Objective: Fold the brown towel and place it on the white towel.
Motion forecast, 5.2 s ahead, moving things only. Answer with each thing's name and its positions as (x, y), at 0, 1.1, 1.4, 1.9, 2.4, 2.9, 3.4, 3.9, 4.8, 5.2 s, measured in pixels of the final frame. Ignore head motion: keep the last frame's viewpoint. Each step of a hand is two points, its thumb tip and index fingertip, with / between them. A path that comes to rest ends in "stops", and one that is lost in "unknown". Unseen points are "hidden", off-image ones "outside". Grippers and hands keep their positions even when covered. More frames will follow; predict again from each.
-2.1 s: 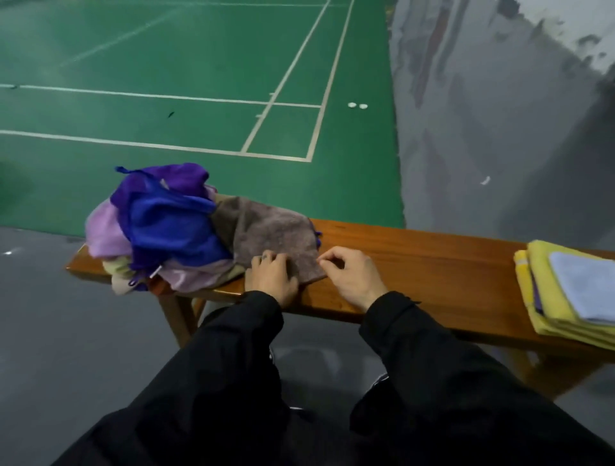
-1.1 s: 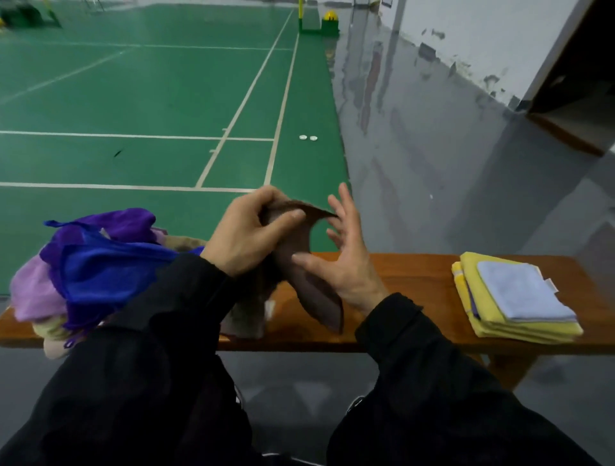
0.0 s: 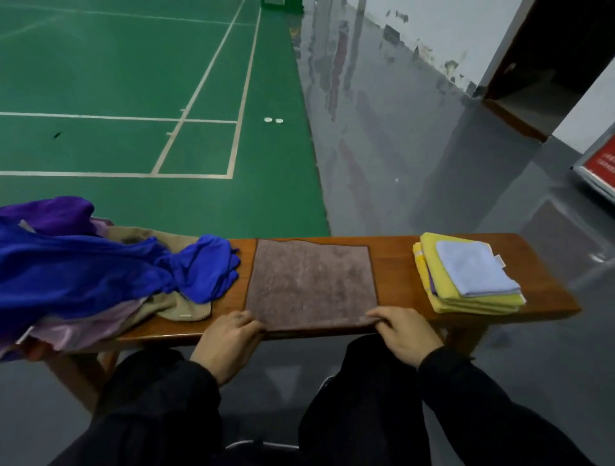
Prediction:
brown towel: (311, 285) (321, 279) (322, 276) (316, 286) (311, 302) (315, 298) (333, 294) (336, 301) (344, 300) (344, 297)
left hand: (263, 332)/(263, 333) (275, 249)/(276, 249) (285, 254)/(283, 239) (309, 295)/(300, 267) (265, 283)/(249, 280) (269, 258)/(257, 246) (377, 283)/(364, 259) (328, 322)/(317, 303) (334, 314)/(320, 293) (337, 282)/(343, 277)
right hand: (377, 321)/(365, 315) (368, 253)/(368, 254) (369, 254)/(373, 245) (325, 296)/(324, 270) (326, 307)/(328, 280) (364, 295)/(374, 268) (391, 302)/(403, 276) (356, 299)/(364, 298) (368, 299)/(377, 280) (359, 291)/(374, 273)

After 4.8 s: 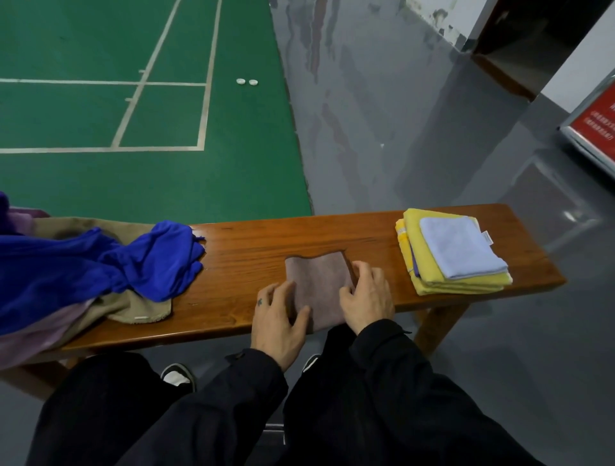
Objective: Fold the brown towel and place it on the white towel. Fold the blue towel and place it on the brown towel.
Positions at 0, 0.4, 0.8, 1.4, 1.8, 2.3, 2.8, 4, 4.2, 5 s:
brown towel: (319, 288) (319, 286) (319, 287) (320, 289) (417, 255) (458, 232) (460, 242) stops
blue towel with loop: (164, 259) (164, 259) (164, 259) (164, 259) (164, 259) (164, 259) (164, 259) (239, 258) (250, 244) (293, 245)
left hand: (307, 305)/(292, 282) (309, 272)/(316, 266) (309, 251)/(312, 247) (317, 298)/(317, 274) (388, 245)/(387, 205) (465, 259)/(451, 236) (322, 253)/(331, 262) (181, 218)/(194, 234) (232, 257)/(220, 237) (264, 198)/(277, 186)
right hand: (345, 286)/(355, 264) (335, 279)/(353, 257) (343, 264)/(332, 255) (345, 281)/(336, 271) (453, 244)/(457, 220) (469, 248)/(464, 232) (341, 249)/(334, 249) (243, 257)/(232, 256) (274, 211)/(244, 219) (288, 164)/(273, 172)

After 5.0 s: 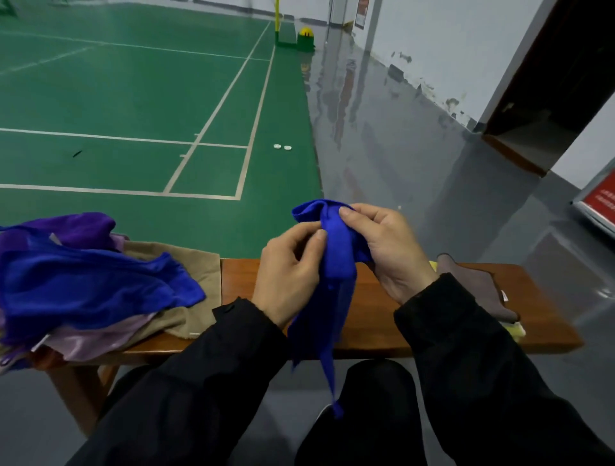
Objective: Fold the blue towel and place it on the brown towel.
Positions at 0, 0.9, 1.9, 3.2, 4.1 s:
blue towel with loop: (329, 279) (334, 173) (326, 326) (326, 326) (319, 318)
left hand: (324, 232)/(332, 225) (251, 125)/(254, 121) (272, 290)/(270, 295) (278, 303)/(266, 286) (274, 355)/(281, 339)
right hand: (341, 211)/(329, 216) (430, 129)/(416, 127) (375, 279)/(371, 277) (373, 276)/(373, 268) (376, 336)/(371, 320)

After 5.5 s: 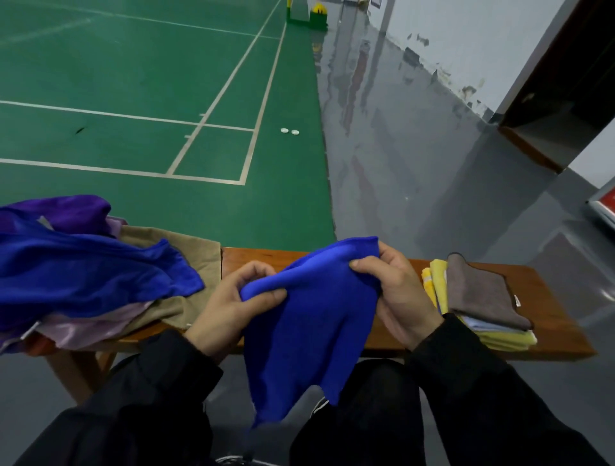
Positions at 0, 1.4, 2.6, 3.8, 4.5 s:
blue towel with loop: (309, 322) (289, 317) (277, 286) (279, 288) (326, 311)
left hand: (292, 297)/(277, 286) (276, 386)/(282, 378) (246, 260)/(244, 258) (289, 335)/(273, 302) (301, 278)/(307, 285)
right hand: (347, 260)/(341, 252) (338, 361)/(331, 358) (303, 253)/(304, 256) (316, 322)/(309, 300) (368, 294)/(362, 290)

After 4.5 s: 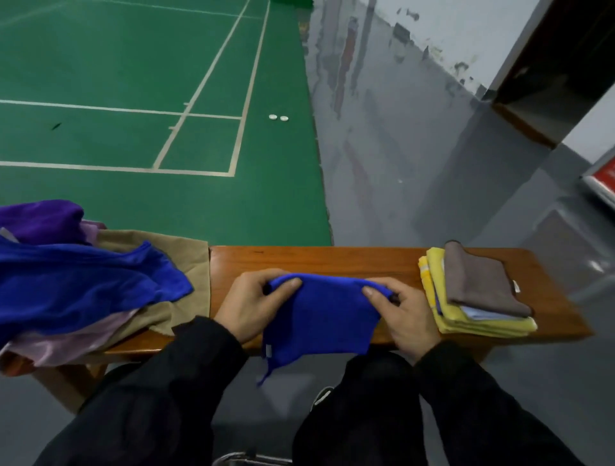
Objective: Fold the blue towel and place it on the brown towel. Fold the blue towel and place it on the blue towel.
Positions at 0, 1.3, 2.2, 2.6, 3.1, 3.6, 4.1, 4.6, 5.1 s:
blue towel with loop: (322, 315) (478, 276) (472, 283) stops
blue towel with loop: (77, 283) (77, 283) (44, 278) (78, 277) (163, 233) (292, 321) (318, 317) (298, 281) (311, 314)
left hand: (294, 279)/(301, 287) (468, 290)/(460, 276) (125, 289)/(122, 262) (95, 271)/(104, 251) (123, 201)/(118, 192) (270, 277)/(286, 287) (282, 254)/(294, 254) (316, 291)/(324, 273) (280, 256)/(274, 267)
right hand: (366, 291)/(360, 288) (497, 291)/(492, 290) (266, 306)/(262, 309) (265, 315)/(261, 317) (255, 307)/(250, 305) (330, 270)/(305, 277) (346, 280)/(338, 261) (321, 261)/(307, 266) (335, 255)/(323, 262)

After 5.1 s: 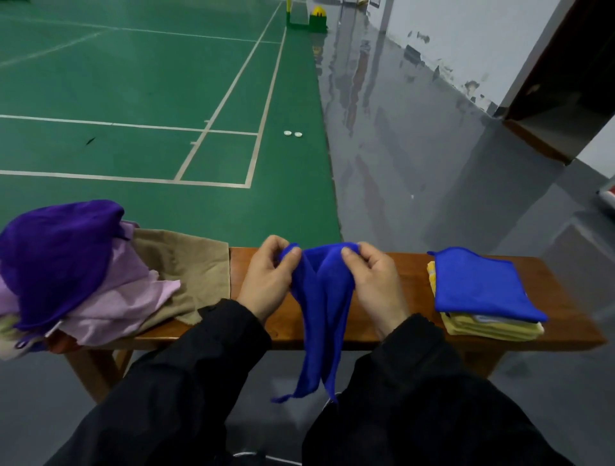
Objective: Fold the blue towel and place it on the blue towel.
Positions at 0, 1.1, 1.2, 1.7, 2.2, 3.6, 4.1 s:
blue towel with loop: (322, 303) (317, 305) (319, 302) (320, 277) (317, 266) (315, 293) (313, 289)
left hand: (295, 250)/(289, 259) (246, 342)/(239, 345) (247, 324)/(241, 328) (261, 249)/(259, 252) (258, 243)/(255, 245) (297, 300)/(291, 288) (265, 273)/(265, 275)
right hand: (344, 249)/(334, 255) (394, 333)/(390, 332) (393, 313)/(390, 314) (387, 255)/(386, 258) (381, 250)/(383, 253) (374, 260)/(371, 257) (377, 260)/(370, 255)

